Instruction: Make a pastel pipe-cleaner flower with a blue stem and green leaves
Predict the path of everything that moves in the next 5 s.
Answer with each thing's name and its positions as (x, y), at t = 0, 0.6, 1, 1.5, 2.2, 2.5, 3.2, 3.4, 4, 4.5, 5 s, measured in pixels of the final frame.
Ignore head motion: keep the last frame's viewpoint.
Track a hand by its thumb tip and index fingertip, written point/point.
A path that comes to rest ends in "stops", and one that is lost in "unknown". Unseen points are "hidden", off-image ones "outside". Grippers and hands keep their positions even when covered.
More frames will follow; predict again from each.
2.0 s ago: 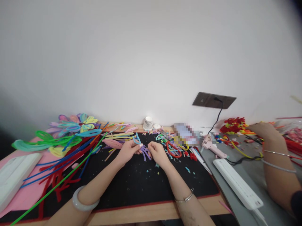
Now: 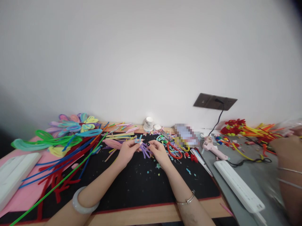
purple and blue pipe-cleaner petal: (143, 147) (145, 146) (147, 147) (150, 154) (149, 150) (146, 144) (148, 147) (148, 146) (148, 147) (146, 141) (148, 145)
left hand: (143, 143)/(143, 142) (141, 142)/(144, 143) (142, 143)/(143, 143) (147, 151)/(148, 152) (146, 151)/(145, 153) (143, 145)/(140, 150) (145, 148)/(143, 153) (145, 146)/(142, 152) (145, 148)/(142, 153) (144, 144)/(141, 150) (148, 148)/(145, 153)
right hand: (148, 145)/(147, 146) (148, 147)/(146, 150) (147, 149)/(145, 144) (151, 143)/(150, 146) (150, 146)/(151, 148) (150, 145)/(149, 145) (154, 143)/(154, 147) (153, 143)/(154, 147) (153, 142)/(155, 146) (156, 140)/(155, 141) (149, 144)/(150, 147)

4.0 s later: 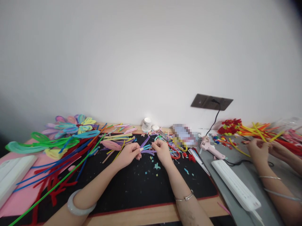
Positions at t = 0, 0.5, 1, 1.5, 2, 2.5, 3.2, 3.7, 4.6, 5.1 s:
purple and blue pipe-cleaner petal: (146, 148) (144, 142) (146, 146) (147, 151) (146, 151) (146, 152) stops
left hand: (143, 148)/(140, 154) (142, 145)/(139, 150) (146, 149)/(143, 154) (147, 155)/(142, 159) (148, 155)/(145, 162) (148, 155)/(147, 159) (147, 153)/(145, 162) (148, 154)/(144, 163) (146, 153)/(142, 161) (144, 154)/(142, 163)
right hand: (151, 142)/(152, 147) (154, 140)/(153, 141) (147, 145)/(148, 147) (147, 145)/(148, 150) (146, 148)/(146, 149) (147, 146)/(148, 149) (145, 147)/(146, 148) (145, 148)/(145, 151) (146, 149)/(149, 153) (145, 148)/(149, 158)

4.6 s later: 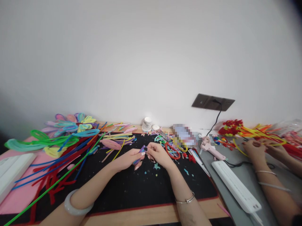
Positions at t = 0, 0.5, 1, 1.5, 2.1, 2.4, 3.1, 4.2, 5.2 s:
purple and blue pipe-cleaner petal: (141, 153) (143, 152) (144, 154) (141, 158) (144, 152) (144, 153) (145, 151) (136, 160) (138, 148)
left hand: (145, 152)/(142, 161) (144, 154)/(142, 163) (146, 153)/(144, 162) (146, 152)/(142, 161) (142, 154)/(140, 157) (146, 153)/(143, 163) (143, 153)/(140, 160) (143, 155)/(138, 162) (141, 143)/(144, 146)
right hand: (145, 149)/(149, 153) (144, 148)/(148, 158) (145, 148)/(146, 157) (145, 146)/(149, 156) (146, 150)/(149, 155) (145, 151)/(151, 155) (145, 146)/(149, 156) (143, 150)/(145, 158) (174, 149)/(177, 143)

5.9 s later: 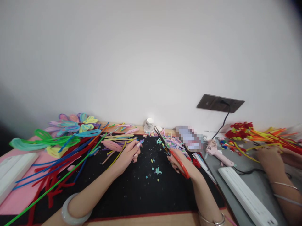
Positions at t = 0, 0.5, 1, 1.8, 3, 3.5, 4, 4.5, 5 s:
purple and blue pipe-cleaner petal: (140, 144) (141, 145) (141, 149) (138, 153) (147, 159) (151, 158) (150, 158) (148, 157) (149, 155)
red and yellow handled scissors: (170, 157) (165, 164) (164, 164) (161, 165) (178, 156) stops
left hand: (140, 144)/(141, 147) (142, 144)/(142, 148) (146, 147)/(144, 153) (145, 147)/(144, 152) (151, 161)/(150, 154) (151, 154)/(148, 161) (150, 153)/(148, 161) (153, 159)/(149, 164) (148, 151)/(148, 157)

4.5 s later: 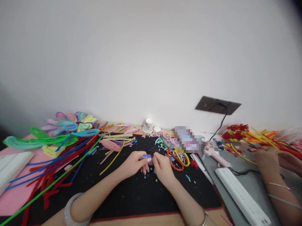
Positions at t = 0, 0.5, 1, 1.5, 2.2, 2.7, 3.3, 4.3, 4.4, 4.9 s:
purple and blue pipe-cleaner petal: (147, 157) (148, 155) (149, 145) stops
yellow and pink pipe-cleaner pair: (113, 159) (113, 159) (124, 144) (126, 142) (142, 150) (144, 152) (146, 152) stops
left hand: (152, 159)/(148, 164) (147, 151)/(146, 157) (124, 145)/(122, 144) (129, 142)/(129, 143) (141, 146)/(137, 145) (141, 145)/(139, 143) (140, 145)/(139, 141) (137, 142)/(136, 142) stops
right hand: (154, 156)/(157, 165) (155, 154)/(155, 161) (159, 148)/(157, 141) (160, 148)/(156, 146) (149, 158)/(143, 161) (151, 155)/(146, 159) (154, 154)/(152, 158) (155, 153)/(156, 157) (155, 153)/(155, 157) (159, 151)/(160, 156)

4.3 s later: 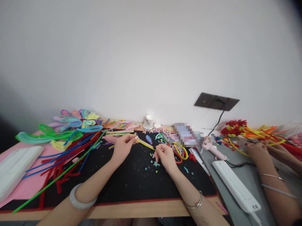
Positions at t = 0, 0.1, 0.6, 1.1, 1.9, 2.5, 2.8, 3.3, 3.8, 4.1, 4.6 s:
yellow and pink pipe-cleaner pair: (145, 144) (145, 143) (147, 143) (149, 146) (144, 160) (145, 159) (145, 159) stops
left hand: (138, 137)/(137, 137) (137, 137)/(136, 136) (138, 137)/(136, 138) (141, 143)/(139, 145) (150, 159)/(146, 166) (150, 158)/(146, 165) (150, 160)/(147, 167) (150, 160)/(148, 169) (150, 160)/(149, 169) (150, 160)/(148, 169) (150, 164)/(148, 175)
right hand: (155, 147)/(156, 150) (155, 147)/(155, 151) (159, 145)/(160, 150) (161, 143)/(161, 146) (153, 150)/(153, 150) (154, 149)/(151, 144) (153, 149)/(148, 151) (154, 147)/(148, 150) (155, 147)/(149, 150) (151, 151)/(146, 154) (151, 151)/(147, 154)

